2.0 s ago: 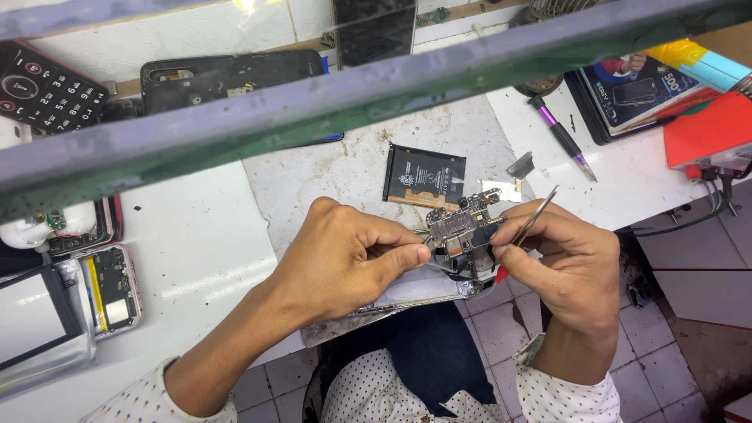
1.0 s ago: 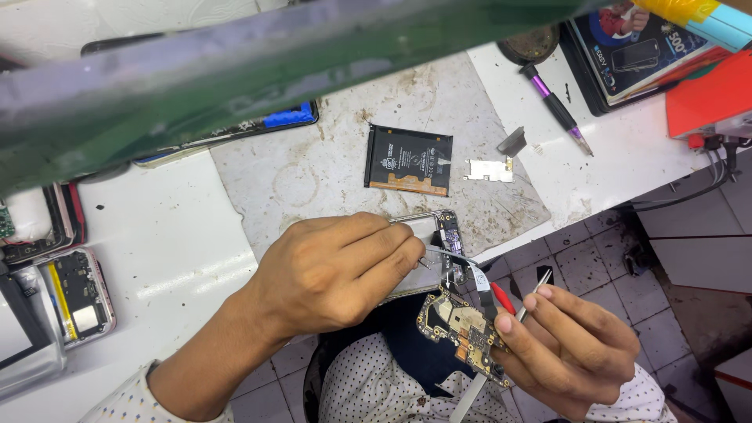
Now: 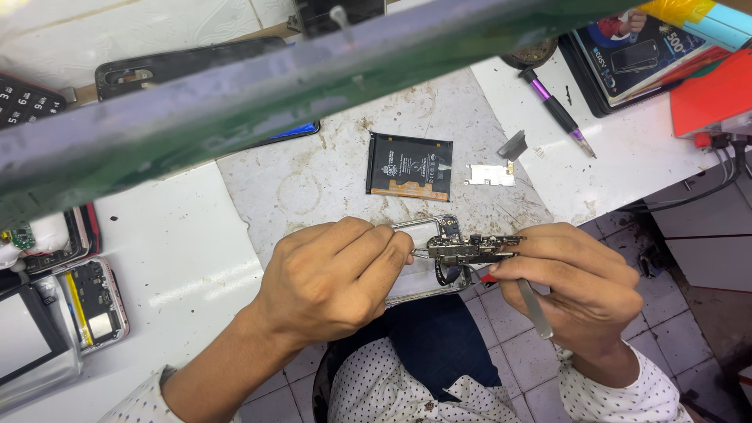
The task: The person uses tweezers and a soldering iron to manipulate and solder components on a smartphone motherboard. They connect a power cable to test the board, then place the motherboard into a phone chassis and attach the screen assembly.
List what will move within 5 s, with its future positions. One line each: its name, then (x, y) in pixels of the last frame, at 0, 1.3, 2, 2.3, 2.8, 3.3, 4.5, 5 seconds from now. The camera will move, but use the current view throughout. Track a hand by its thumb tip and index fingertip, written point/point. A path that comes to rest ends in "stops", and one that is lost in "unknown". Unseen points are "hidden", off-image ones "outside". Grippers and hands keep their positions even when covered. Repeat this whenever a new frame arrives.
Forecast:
smartphone motherboard: (472, 248) (455, 279) (448, 323) (451, 317) (456, 315) stops
metal tweezers: (529, 300) (484, 339) (502, 330) (507, 326) (517, 319) stops
red alligator clip lead: (489, 277) hidden (500, 305) (505, 302) (511, 296) stops
grey lead with bare metal clip: (419, 253) (417, 251) (442, 273) (442, 272) (442, 270) (444, 267) stops
left hand: (403, 250)/(397, 238) (396, 261)/(402, 243) (432, 259)/(436, 245) (435, 252)/(436, 244) (431, 258)/(433, 240) (429, 260)/(435, 239) (434, 260)/(442, 241) (433, 258)/(440, 243)
right hand: (495, 273)/(501, 261) (484, 304)/(486, 302) (494, 310)/(472, 329) (492, 316)/(479, 330) (498, 321)/(494, 322) (507, 306)/(489, 322) (501, 312)/(487, 320) (503, 312)/(490, 318)

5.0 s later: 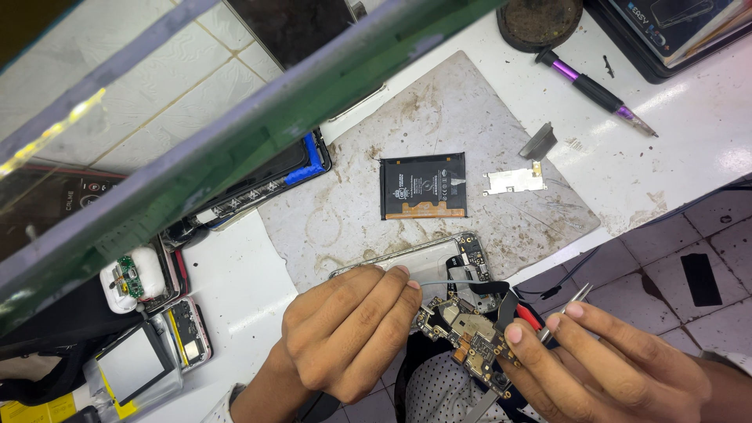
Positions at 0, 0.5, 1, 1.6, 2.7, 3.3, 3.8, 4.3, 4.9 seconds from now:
smartphone motherboard: (465, 337) (466, 336) (472, 338) (470, 335) (466, 260) (434, 391) (462, 379) (432, 385) (348, 268)
metal tweezers: (537, 343) (537, 342) (543, 342) (540, 340) (558, 299) (517, 386) (521, 372) (476, 381) (508, 272)
red alligator clip lead: (528, 316) (529, 315) (532, 315) (529, 313) (509, 296) (507, 360) (511, 339) (472, 336) (465, 284)
grey lead with bare metal clip: (423, 303) (424, 302) (427, 302) (427, 303) (423, 274) (379, 364) (408, 376) hidden hidden
left hand: (409, 294)/(409, 281) (409, 294)/(411, 279) (410, 300)/(413, 284) (414, 295)/(414, 285) (423, 305)/(421, 247) (394, 389)/(380, 337) (415, 390)/(382, 359) (387, 372)/(387, 353) (365, 283)/(366, 257)
right hand: (521, 339)/(501, 348) (524, 340)/(502, 346) (530, 343)/(509, 346) (526, 339)/(505, 348) (515, 293)/(509, 270) (521, 382)/(491, 395) (509, 382)/(508, 382) (472, 355)/(460, 370) (485, 264)/(472, 247)

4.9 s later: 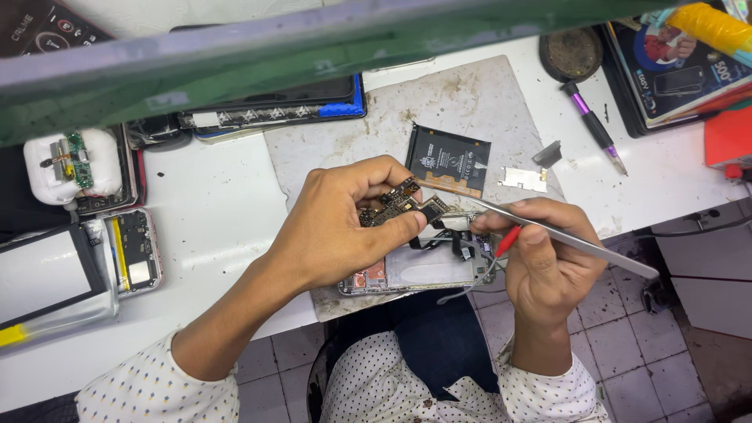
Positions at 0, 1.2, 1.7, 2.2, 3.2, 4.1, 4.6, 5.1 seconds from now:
smartphone motherboard: (399, 207) (435, 228) (449, 218) stops
metal tweezers: (552, 234) (558, 265) (544, 250) (539, 251) (523, 250) stops
left hand: (418, 222)/(416, 202) (430, 242)/(419, 235) (444, 246)/(422, 246) (443, 250)/(416, 253) (434, 247)/(426, 249) stops
right hand: (537, 223)/(519, 212) (507, 253)/(514, 244) (489, 234)/(503, 229) (483, 231)/(495, 231) (474, 237)/(485, 232) stops

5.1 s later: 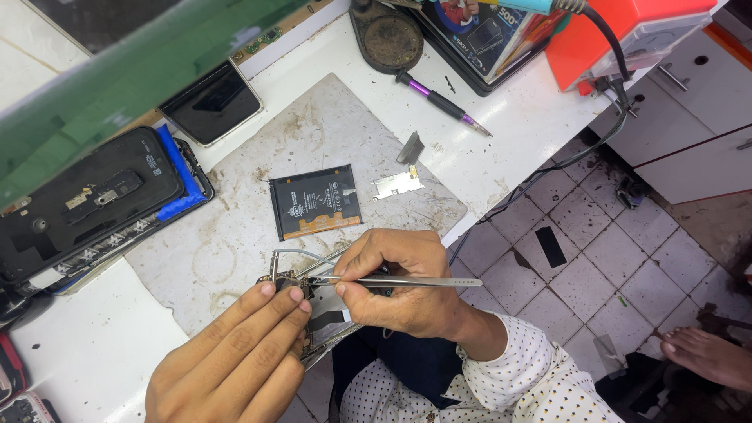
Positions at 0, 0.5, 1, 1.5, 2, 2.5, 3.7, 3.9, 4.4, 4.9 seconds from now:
smartphone motherboard: (291, 296) (291, 295) (291, 294) (290, 294) (290, 295) (289, 295) (262, 326) (266, 333) stops
metal tweezers: (395, 281) (395, 283) (395, 286) (394, 287) (395, 287) (394, 287) (487, 354) (468, 366) (498, 354) (374, 185)
red alligator clip lead: hidden hidden hidden hidden hidden hidden (450, 352) (438, 355) (418, 272) (394, 176)
right hand: (342, 291)/(352, 281) (341, 292)/(350, 283) (340, 292)/(350, 284) (341, 293)/(349, 285) (341, 293)/(350, 286) (339, 293)/(350, 285) (455, 353)/(461, 320) (433, 364)/(442, 335) (438, 301)/(459, 289) (416, 196)/(400, 168)

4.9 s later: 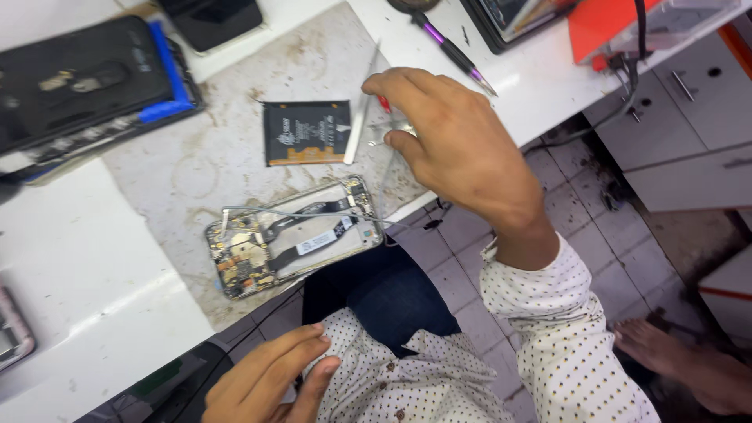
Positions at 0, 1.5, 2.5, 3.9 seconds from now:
smartphone motherboard: (241, 256) (241, 256) (251, 246) (260, 240)
metal tweezers: (362, 106) (325, 109) stops
red alligator clip lead: (384, 103) (345, 99) stops
black USB charging cable: hidden (501, 301) (430, 228) (406, 189)
left hand: (334, 357)/(318, 344) (507, 388)/(491, 389) (246, 315)/(214, 294) (268, 290)/(179, 243)
right hand: (404, 130)/(391, 95) (472, 240)/(458, 238) (418, 253)/(411, 232) (385, 194)/(375, 184)

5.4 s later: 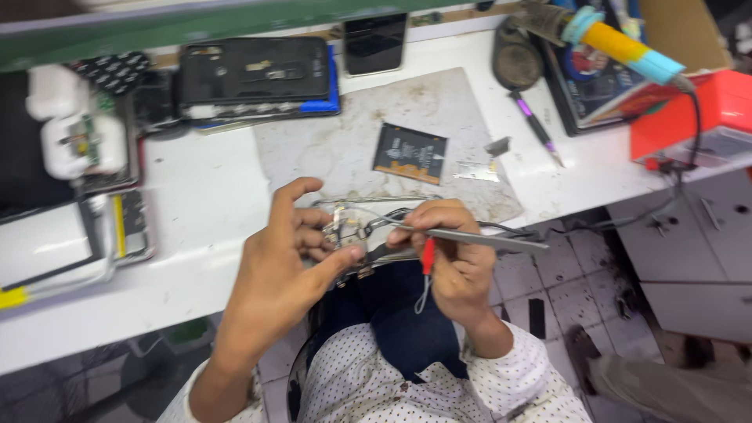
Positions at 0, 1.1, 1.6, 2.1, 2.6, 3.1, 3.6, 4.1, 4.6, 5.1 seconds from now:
smartphone motherboard: (345, 241) (327, 256) (358, 270) (365, 271) (364, 273) (329, 281) (310, 278) stops
metal tweezers: (470, 239) (474, 267) (426, 269) (425, 276) (423, 277) (430, 283) stops
red alligator clip lead: (428, 255) (418, 272) (379, 273) (377, 273) (374, 273) (384, 267) stops
grey lead with bare metal clip: (337, 217) (333, 209) (332, 222) (335, 223) (334, 225) (338, 228) (331, 233) stops
left hand: (360, 254)/(315, 181) (352, 242)/(331, 196) (348, 250)/(324, 195) (349, 252)/(330, 200) (348, 253)/(327, 201) (353, 256)/(329, 207) (347, 259)/(320, 209) stops
right hand: (418, 234)/(418, 221) (402, 247)/(419, 237) (370, 254)/(387, 241) (366, 258)/(386, 243) (364, 259)/(382, 244) (376, 253)/(388, 238) stops

